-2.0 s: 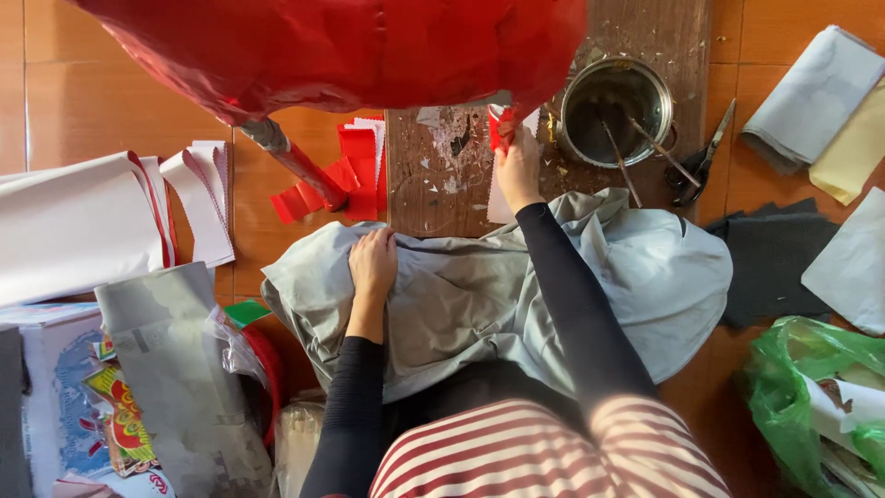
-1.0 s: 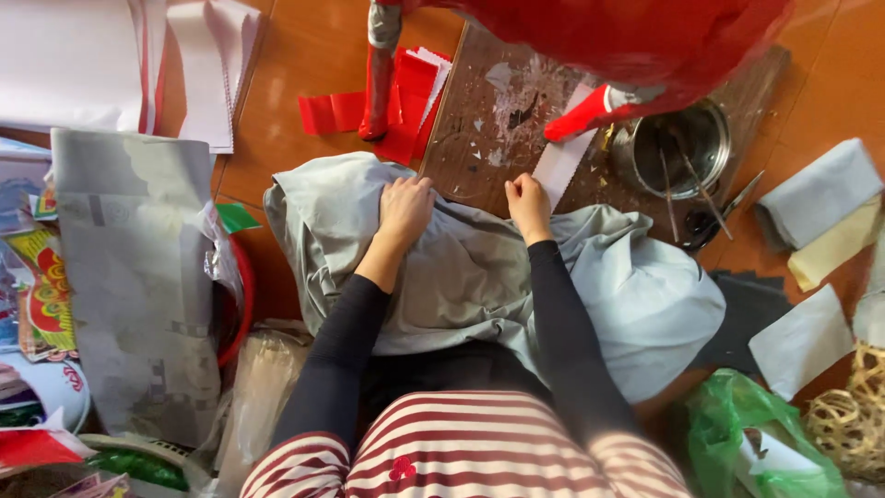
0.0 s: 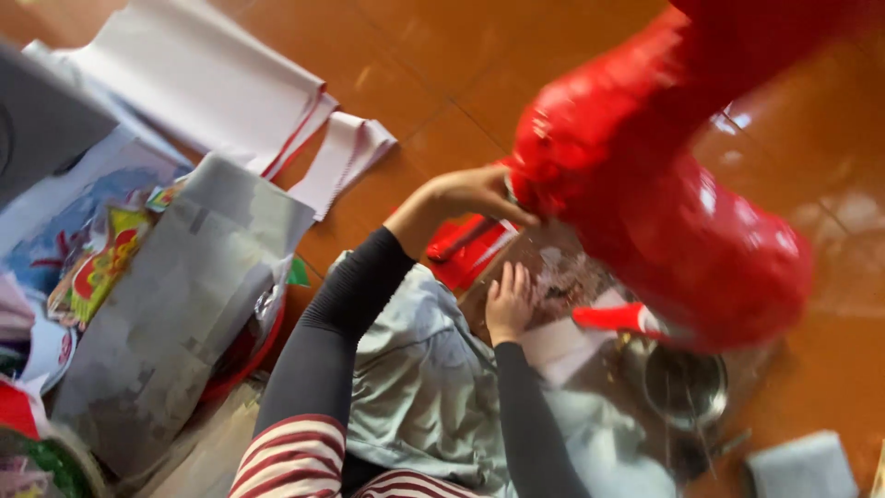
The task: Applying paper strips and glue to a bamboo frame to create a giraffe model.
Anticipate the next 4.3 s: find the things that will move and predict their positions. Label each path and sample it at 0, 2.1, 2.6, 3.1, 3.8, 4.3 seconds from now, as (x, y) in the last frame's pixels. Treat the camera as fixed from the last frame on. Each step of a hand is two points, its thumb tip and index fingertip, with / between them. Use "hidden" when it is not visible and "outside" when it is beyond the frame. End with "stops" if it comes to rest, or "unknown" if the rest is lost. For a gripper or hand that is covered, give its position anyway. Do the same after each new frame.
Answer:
red paper-covered animal model: (664, 194) hidden (305, 31) (332, 16) stops
bunch of red paper strips: (467, 249) (467, 249) (467, 249) (467, 249) (471, 212) (492, 219)
right hand: (493, 280)/(507, 262) (502, 262)/(514, 240) (504, 264)/(516, 242) (493, 265)/(506, 243) (484, 300)/(510, 277) (496, 316)/(518, 288)

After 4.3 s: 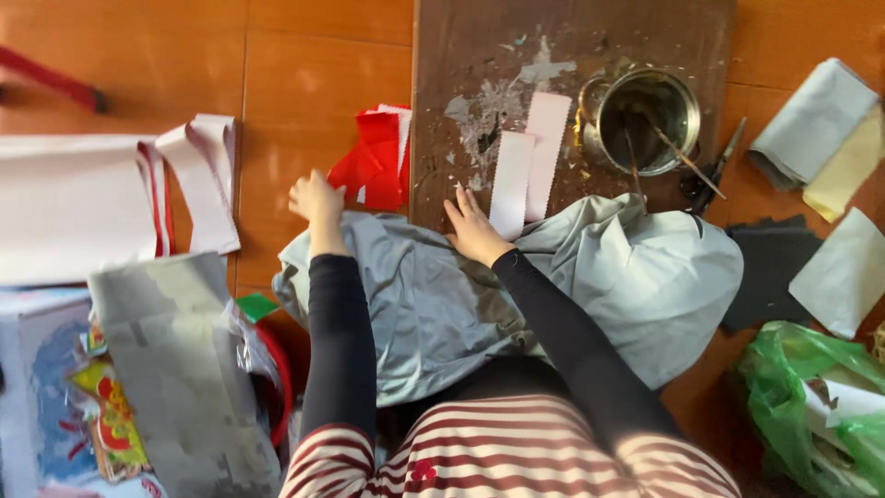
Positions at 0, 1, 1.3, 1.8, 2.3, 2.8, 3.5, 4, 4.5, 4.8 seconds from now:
bunch of red paper strips: (371, 163) (372, 139) (379, 149) (379, 152) (372, 151) (365, 136) (819, 73) (749, 64) (651, 97) (663, 108)
left hand: (344, 190)/(319, 173) (319, 146)/(326, 142) (357, 147)/(357, 147) (364, 164)/(345, 164) (377, 175)/(355, 156) (375, 171)/(367, 147) (502, 272)/(513, 256) (551, 342)/(566, 321) (582, 330)/(600, 307) (578, 335)/(606, 308)
right hand: (448, 237)/(446, 199) (396, 197)/(390, 181) (387, 171)/(381, 165) (399, 174)/(392, 154) (389, 179)/(388, 162) (384, 156)/(391, 153) (856, 70)/(872, 58) (766, 78)/(799, 48) (669, 114)/(688, 96) (703, 133)/(705, 153)

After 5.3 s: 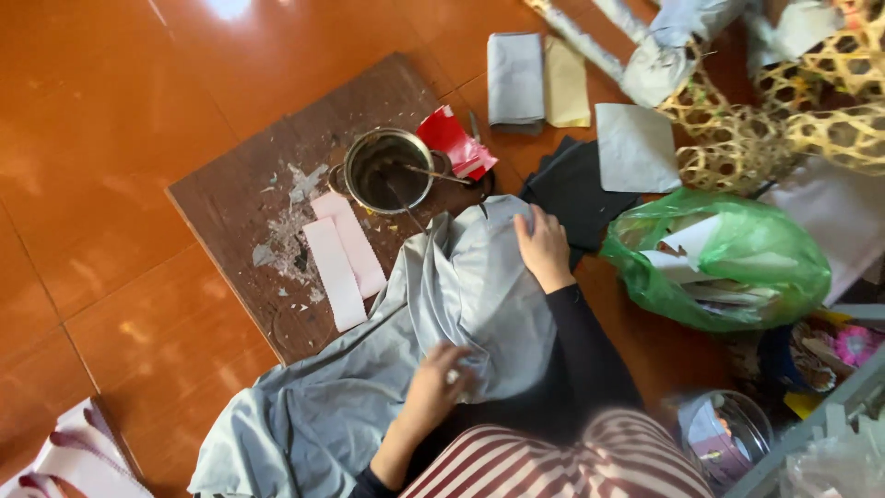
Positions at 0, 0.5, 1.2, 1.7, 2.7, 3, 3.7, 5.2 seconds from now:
bamboo animal frame with grey paper: (678, 83) (678, 83) (678, 83) (678, 83) (678, 83) (678, 83) (678, 83) (672, 58)
left hand: (470, 381)/(472, 357) (448, 430)/(453, 405) (399, 497)/(407, 491) (357, 497)/(362, 494) (370, 329)/(362, 334) (364, 330)/(355, 337) (343, 337)/(337, 353) (349, 333)/(344, 346)
right hand: (516, 220)/(531, 206) (541, 218)/(548, 214) (392, 276)/(389, 267) (396, 261)/(397, 260) (389, 277)/(404, 268) (389, 286)/(399, 273) (701, 140)/(698, 143) (705, 117)/(730, 112)

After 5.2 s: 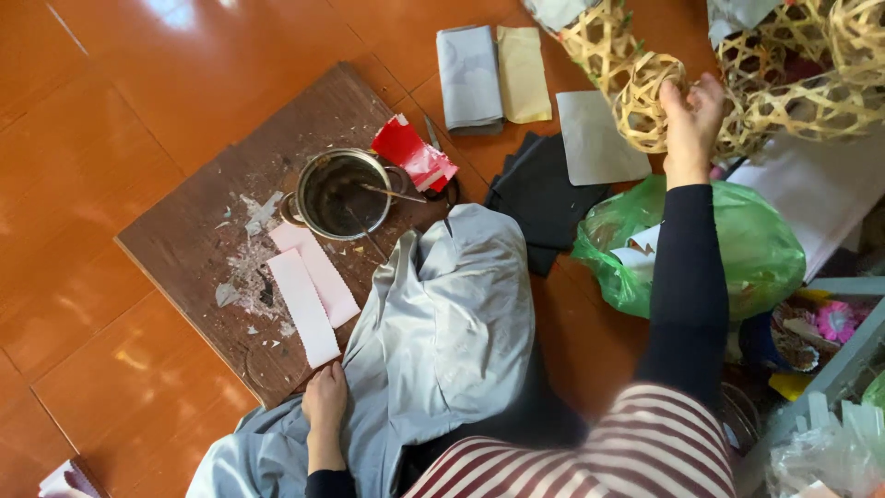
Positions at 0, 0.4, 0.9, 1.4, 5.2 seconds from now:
bamboo animal frame with grey paper: (597, 41) (551, 31) (500, 39) (451, 34) hidden
woven bamboo animal frame: (823, 76) (823, 76) (823, 76) (823, 76) (715, 47)
right hand: (666, 84)/(695, 73) (638, 69)/(642, 64) (582, 97)/(563, 89) (516, 96)/(505, 80) (689, 50)/(746, 22)

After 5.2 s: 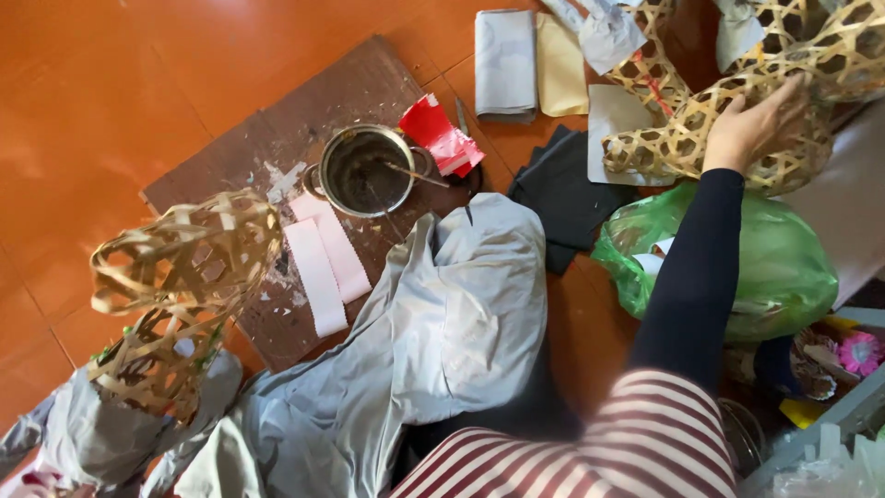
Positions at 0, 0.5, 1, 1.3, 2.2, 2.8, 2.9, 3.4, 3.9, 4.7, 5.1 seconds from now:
bamboo animal frame with grey paper: hidden (33, 343) (155, 276) (193, 271) (140, 305) (143, 302) (151, 292) (149, 283) (138, 292) outside outside
woven bamboo animal frame: (774, 97) outside stops
right hand: (740, 94)/(804, 74) (397, 258)/(382, 237) (303, 295)/(305, 289) (307, 283)/(308, 273) (273, 265)/(286, 258) (270, 258)/(293, 248) (278, 254)/(304, 246) (315, 271)/(323, 261) (309, 271)/(312, 265) (311, 311)/(304, 297) (144, 383)/(96, 366)

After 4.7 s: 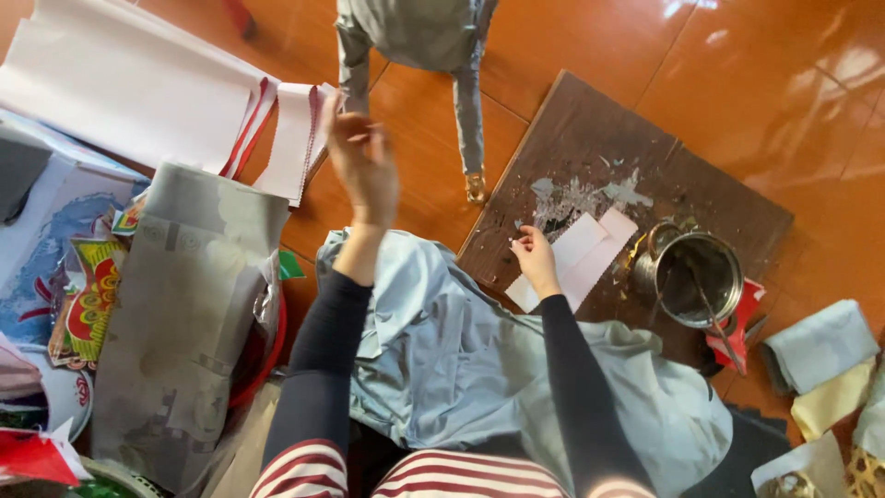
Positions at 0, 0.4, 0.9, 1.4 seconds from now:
bamboo animal frame with grey paper: (415, 35) outside outside outside
left hand: (390, 126)/(343, 87) (358, 142)/(340, 109) (351, 141)/(336, 122) (364, 144)/(354, 120)
right hand: (513, 240)/(520, 227) (451, 148)/(468, 109) (453, 127)/(458, 113) (462, 134)/(473, 111)

